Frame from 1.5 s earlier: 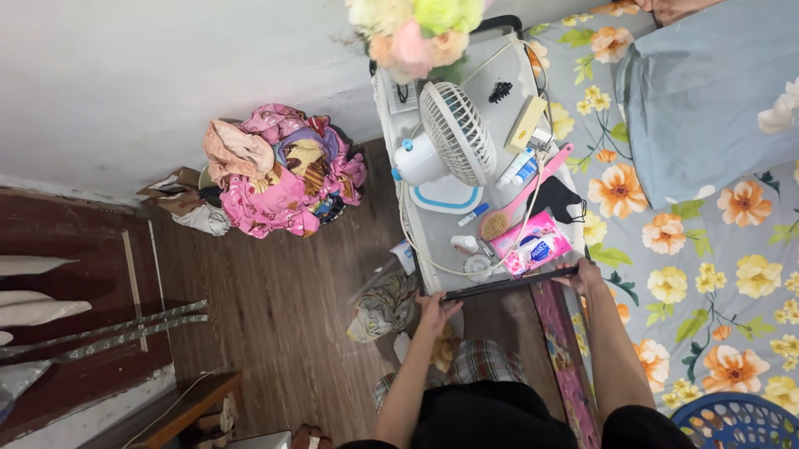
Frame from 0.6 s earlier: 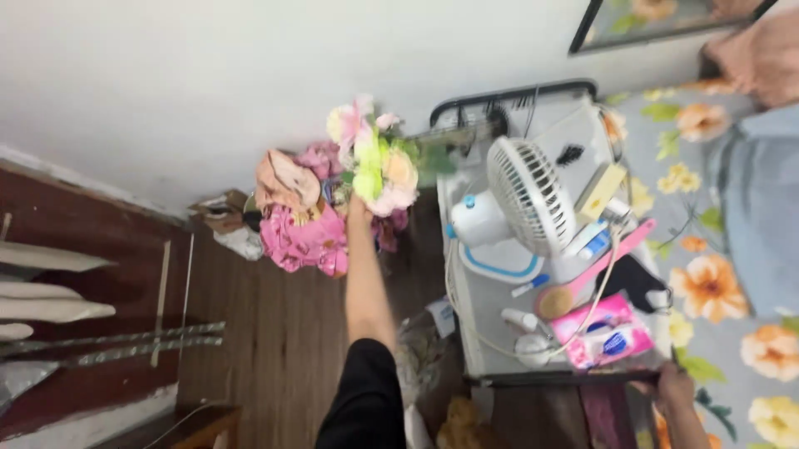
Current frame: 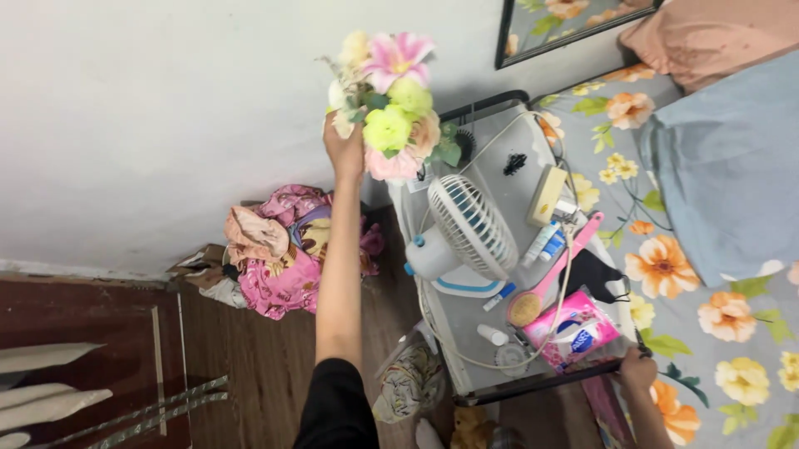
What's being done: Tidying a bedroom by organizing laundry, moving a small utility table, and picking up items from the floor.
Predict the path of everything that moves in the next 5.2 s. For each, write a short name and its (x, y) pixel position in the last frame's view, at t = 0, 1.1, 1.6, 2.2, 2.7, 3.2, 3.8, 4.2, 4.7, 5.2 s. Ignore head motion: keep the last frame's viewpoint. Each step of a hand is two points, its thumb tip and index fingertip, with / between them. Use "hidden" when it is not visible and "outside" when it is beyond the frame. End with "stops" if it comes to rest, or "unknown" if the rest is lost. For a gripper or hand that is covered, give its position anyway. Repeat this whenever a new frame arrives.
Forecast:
black-framed utility cart: (514, 256) (499, 249) (500, 250) (492, 252) (497, 246) (505, 223) (544, 312) stops
artificial flower bouquet: (390, 106) (440, 66) (436, 64) (455, 50) (438, 72) (426, 98) stops
left hand: (361, 119)/(348, 107) (425, 57)/(382, 29) (428, 83)/(390, 54) (421, 54)/(404, 16) (411, 83)/(367, 39) (341, 221)/(309, 196) (312, 430)/(309, 416) (349, 441)/(344, 433) (412, 382)/(397, 375) (420, 351)/(434, 358)
right hand: (632, 344)/(623, 355) (618, 333)/(607, 342) (620, 331)/(610, 340) (617, 334)/(606, 341) (615, 329)/(605, 337) (629, 321)/(614, 330) (440, 404)/(439, 405) (426, 388)/(431, 386) (432, 351)/(437, 335) (426, 351)/(430, 341)

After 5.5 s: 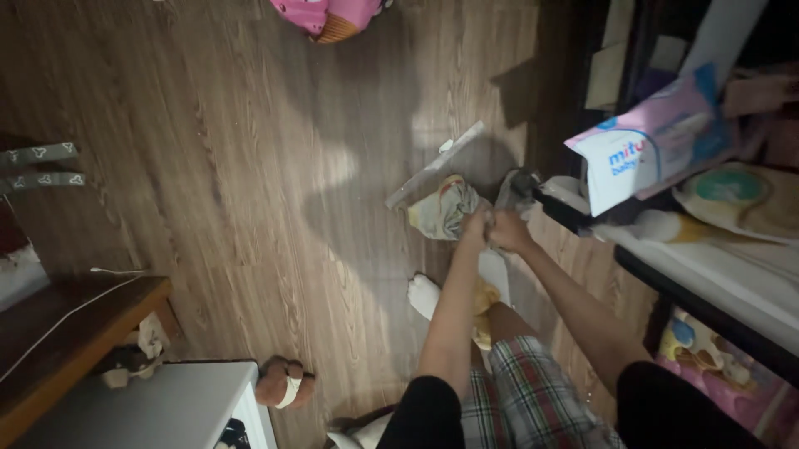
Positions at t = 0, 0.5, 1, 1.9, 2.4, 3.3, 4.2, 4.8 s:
grey and yellow patterned cloth: (456, 210) (452, 265) (450, 344) hidden hidden hidden hidden hidden
left hand: (485, 201)/(485, 209) (452, 264)/(449, 267) (458, 368)/(456, 344) unknown
right hand: (487, 233)/(490, 224) (458, 288)/(459, 265) (468, 342)/(458, 304) unknown

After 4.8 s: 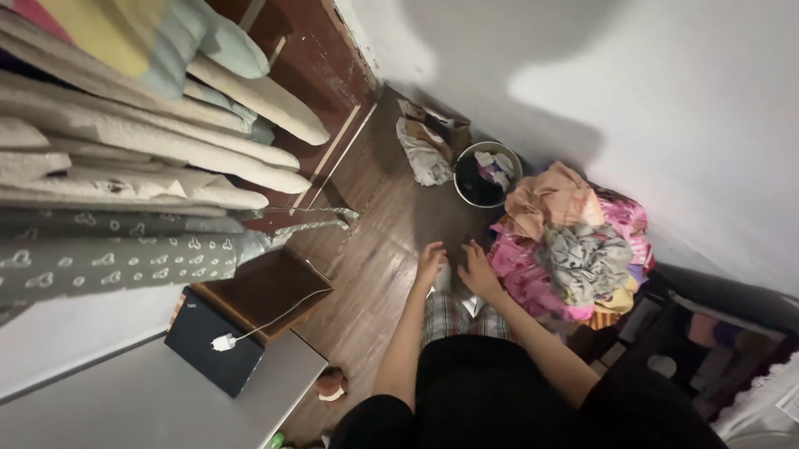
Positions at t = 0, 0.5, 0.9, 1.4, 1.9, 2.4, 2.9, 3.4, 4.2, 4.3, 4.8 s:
white garment: (424, 156) (424, 156) (424, 156) (409, 158) (395, 125) (352, 107) (277, 104) (249, 93) (271, 73) (262, 63) (229, 33)
left hand: (442, 247)/(444, 237) (403, 203)/(403, 196) (407, 184)/(403, 175) (421, 180)/(408, 175) (404, 156)/(395, 156) (340, 60)/(329, 53) (245, 36)/(226, 25) (144, 70)/(134, 51) (229, 48)/(215, 40) (213, 48)/(211, 41) (111, 54)/(143, 65)
right hand: (458, 267)/(464, 243) (422, 209)/(428, 196) (415, 181)/(417, 171) (413, 176)/(413, 166) (403, 145)/(391, 138) (341, 54)/(332, 32) outside outside outside outside unknown

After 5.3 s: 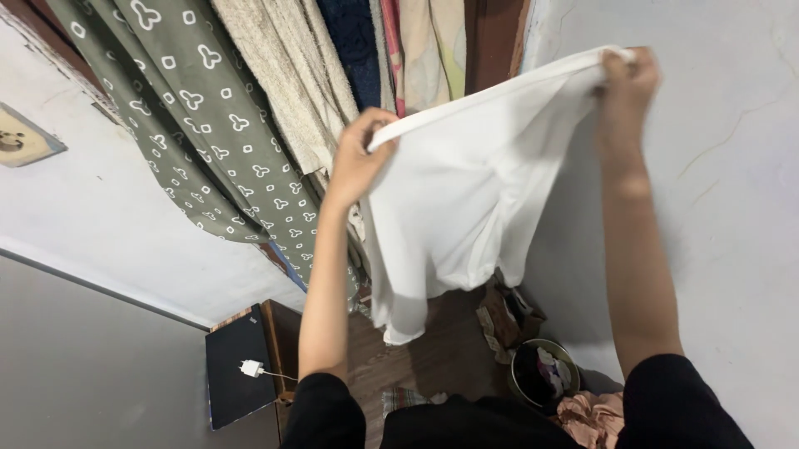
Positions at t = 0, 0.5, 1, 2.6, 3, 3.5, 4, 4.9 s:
white garment: (468, 187) (456, 234) (461, 197) outside outside (438, 79) (413, 70) (402, 132)
left hand: (401, 144)/(406, 132) (468, 151)/(466, 139) (422, 129)/(449, 97) outside outside outside (425, 170)/(411, 146) (407, 433)/(411, 427)
right hand: (606, 56)/(608, 62) (474, 176)/(471, 137) (525, 50)/(522, 53) outside outside outside (427, 169)/(430, 152) outside

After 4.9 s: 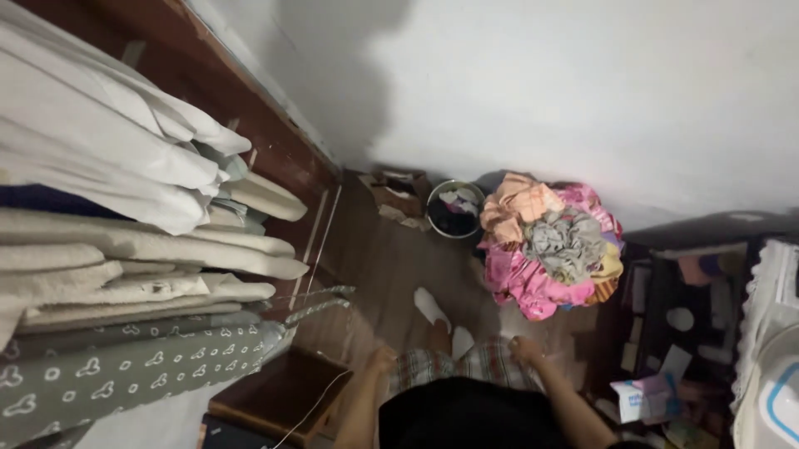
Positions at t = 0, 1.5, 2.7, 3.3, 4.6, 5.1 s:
left hand: (407, 353)/(406, 346) outside outside outside outside outside
right hand: (503, 344)/(508, 343) (342, 384)/(325, 377) outside outside outside outside

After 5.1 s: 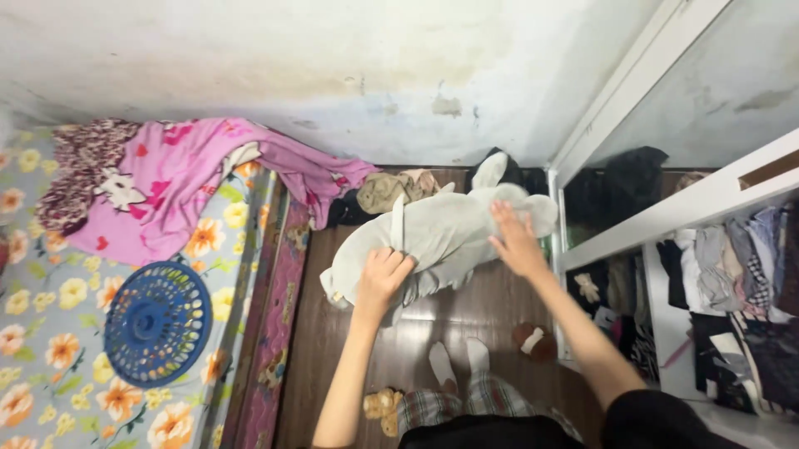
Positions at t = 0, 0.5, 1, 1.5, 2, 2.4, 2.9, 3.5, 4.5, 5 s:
large grey plush toy: (431, 243) (408, 275) (385, 289) (387, 278) (356, 263) (395, 245) (391, 251) (385, 249) (439, 221) (409, 253)
left hand: (408, 271)/(412, 260) (396, 271)/(394, 276) (378, 276)/(375, 285) (346, 260)/(337, 279) (329, 254)/(317, 274) (332, 235)/(326, 253) (339, 239)/(337, 245) (318, 238)/(344, 229) (426, 225)/(363, 184) (402, 231)/(386, 221)
right hand: (489, 237)/(492, 205) (374, 260)/(343, 241) (469, 235)/(461, 232) (378, 218)/(362, 181) (467, 340)/(473, 343) (450, 177)/(427, 173) (458, 303)/(461, 305) (427, 298)/(433, 264) (431, 247)/(453, 228) (407, 241)/(405, 215)

